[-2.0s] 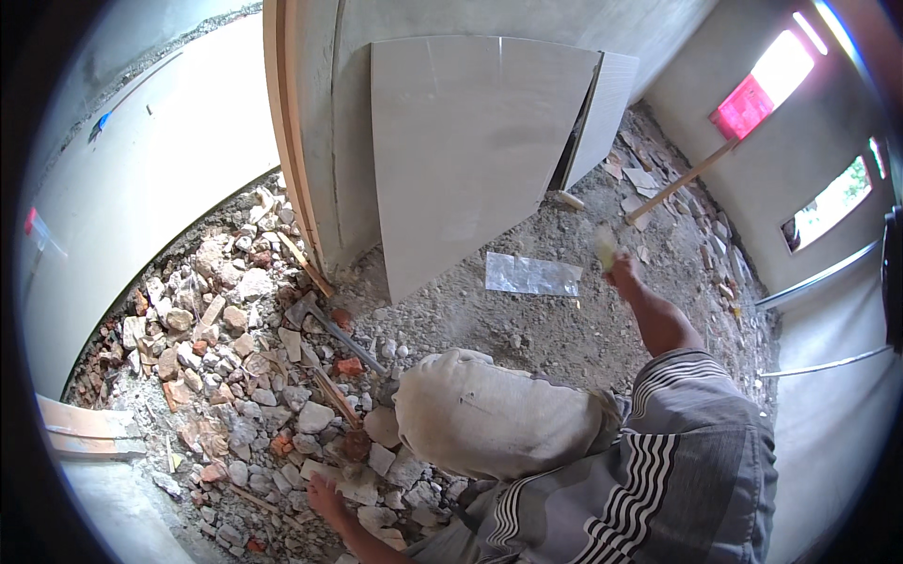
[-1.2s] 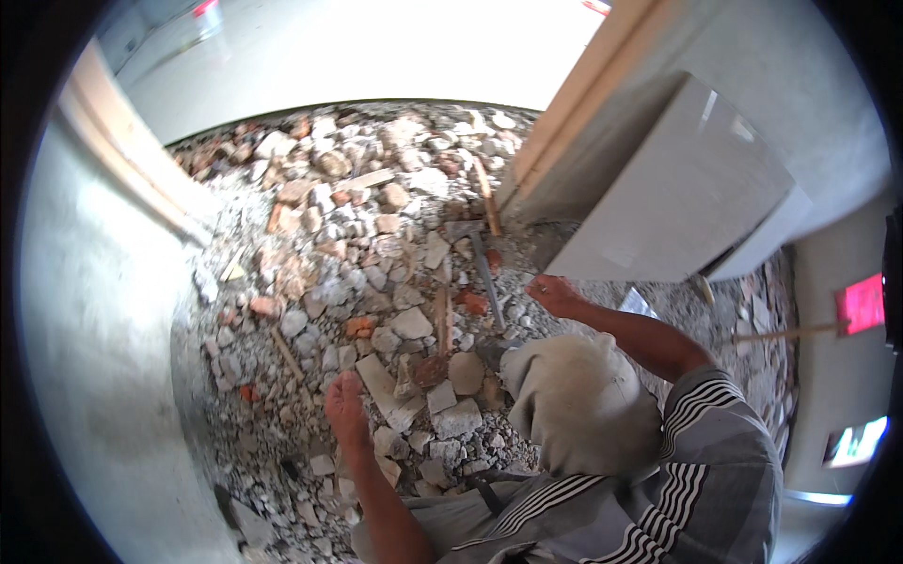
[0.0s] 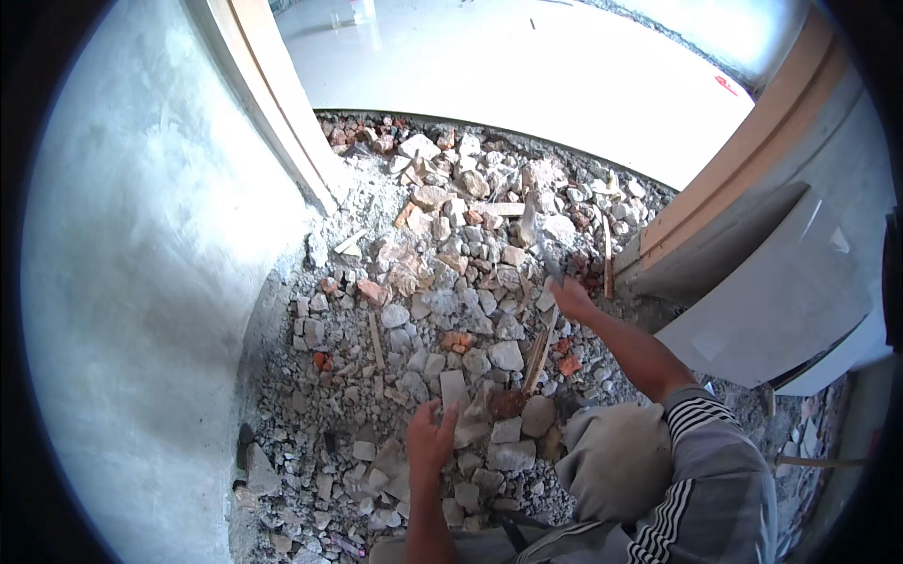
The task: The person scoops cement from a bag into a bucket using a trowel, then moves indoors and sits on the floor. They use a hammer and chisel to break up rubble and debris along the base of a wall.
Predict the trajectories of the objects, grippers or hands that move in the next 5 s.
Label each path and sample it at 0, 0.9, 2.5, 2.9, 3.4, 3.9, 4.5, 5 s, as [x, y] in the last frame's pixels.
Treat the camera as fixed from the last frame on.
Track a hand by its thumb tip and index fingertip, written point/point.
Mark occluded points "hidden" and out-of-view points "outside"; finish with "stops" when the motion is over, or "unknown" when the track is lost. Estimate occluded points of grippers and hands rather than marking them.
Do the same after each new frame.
metal hatchet hammer with gray handle: [543, 248] [517, 236] [575, 175] [454, 264] [402, 280] [402, 164] [363, 259] [324, 233]
left hand: [455, 408]/[437, 403] [472, 409]/[454, 403] [496, 418]/[476, 407] [496, 417]/[476, 409] [492, 426]/[471, 417] [506, 431]/[487, 422] [498, 435]/[480, 426] [114, 388]/[77, 366]
right hand: [550, 278]/[559, 288] [539, 289]/[548, 300] [514, 266]/[519, 285] [488, 303]/[506, 311] [438, 312]/[448, 313] [415, 276]/[423, 290] [402, 299]/[422, 305] [355, 261]/[367, 254]

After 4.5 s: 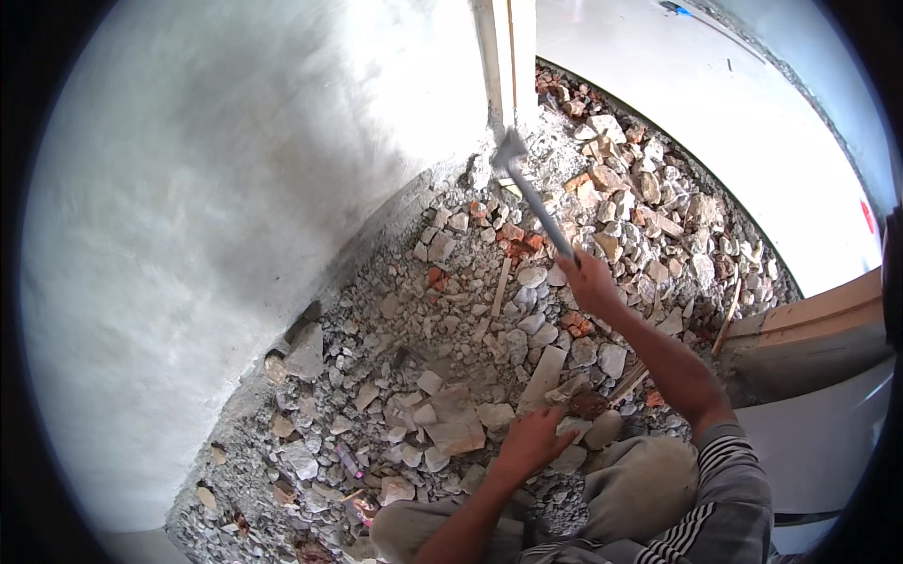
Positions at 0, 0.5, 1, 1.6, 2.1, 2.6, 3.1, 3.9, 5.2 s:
metal hatchet hammer with gray handle: [535, 202] [499, 159] [545, 93] [495, 168] [491, 234] [525, 166] [508, 166] [446, 223] hidden
left hand: [574, 430]/[560, 413] [201, 203]/[166, 162] [163, 103]/[110, 90] [165, 104]/[112, 90] [160, 104]/[109, 90] [161, 102]/[110, 88] [163, 106]/[117, 91] [167, 103]/[119, 88] [166, 123]/[122, 102]
right hand: [559, 258]/[571, 273] [522, 200]/[533, 200] [551, 171]/[557, 185] [512, 218]/[524, 226] [503, 276]/[521, 287] [519, 220]/[529, 228] [525, 224]/[534, 247] [464, 261]/[479, 281] [456, 307]/[465, 306]

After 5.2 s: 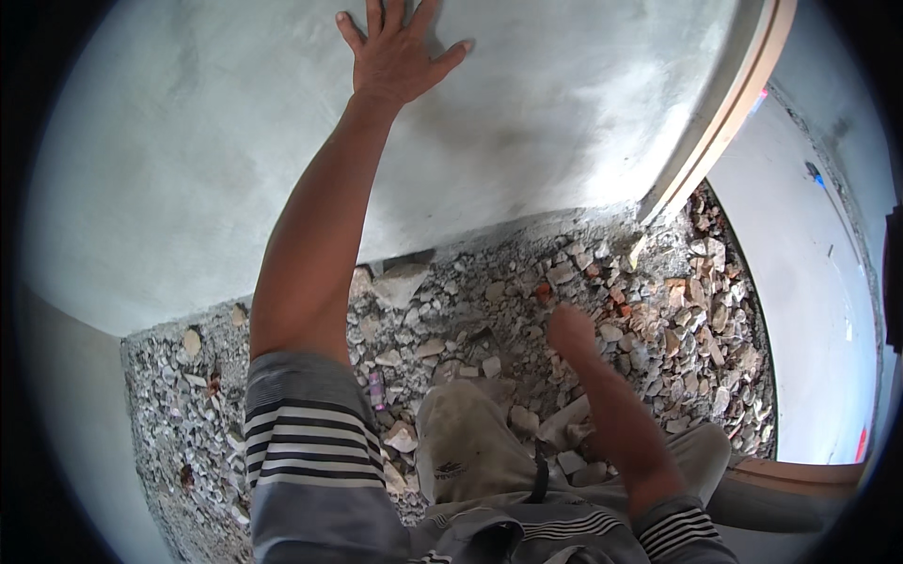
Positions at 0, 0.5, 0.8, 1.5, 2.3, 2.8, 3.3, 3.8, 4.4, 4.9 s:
metal hatchet hammer with gray handle: hidden [554, 317] hidden hidden hidden [555, 340] [544, 381] [583, 330] [544, 365] [540, 394]
large gray concrete chunk: [399, 285] [399, 285] [406, 278] [422, 306] [521, 374] [515, 378] stops
left hand: [458, 43]/outside [418, 294]/[397, 269] [422, 302]/[396, 276] [419, 318]/[407, 305] [501, 396]/[500, 367] [515, 335]/[509, 326] [477, 332]/[477, 334] [493, 357]/[491, 367] [482, 347]/[488, 369] [489, 349]/[491, 368]
right hand: [557, 324]/[562, 326] [565, 313]/[577, 317] [576, 318]/[582, 319] [562, 322]/[563, 320] [569, 347]/[569, 348] [557, 376]/[559, 378] [531, 417]/[542, 411] [563, 387]/[565, 392] [539, 403]/[548, 409] [536, 420]/[545, 420]

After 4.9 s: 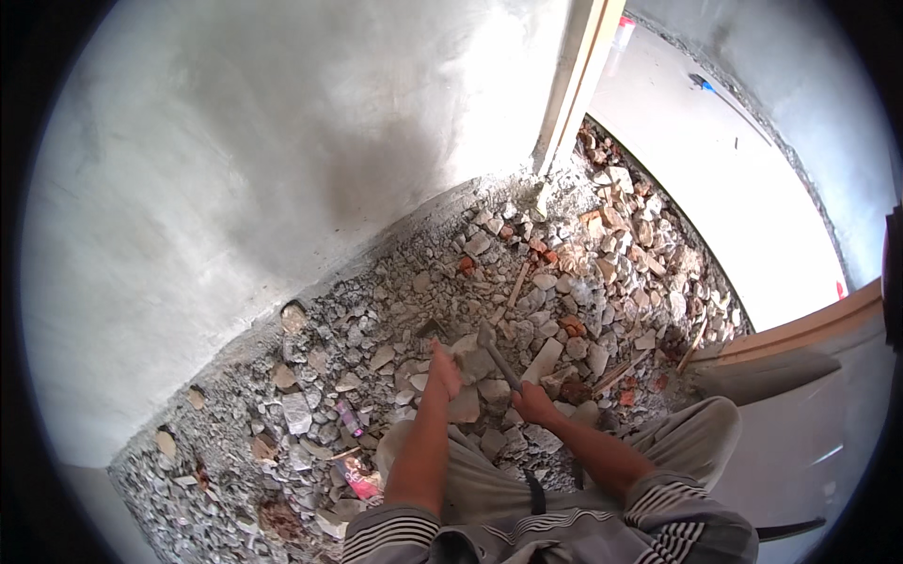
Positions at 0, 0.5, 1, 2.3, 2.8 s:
metal hatchet hammer with gray handle: [501, 361] [698, 226] [508, 323] [491, 357] [495, 372]
right hand: [508, 386]/[517, 383] [593, 280]/[586, 296] [504, 375]/[513, 385] [494, 396]/[505, 396] [495, 396]/[501, 400]

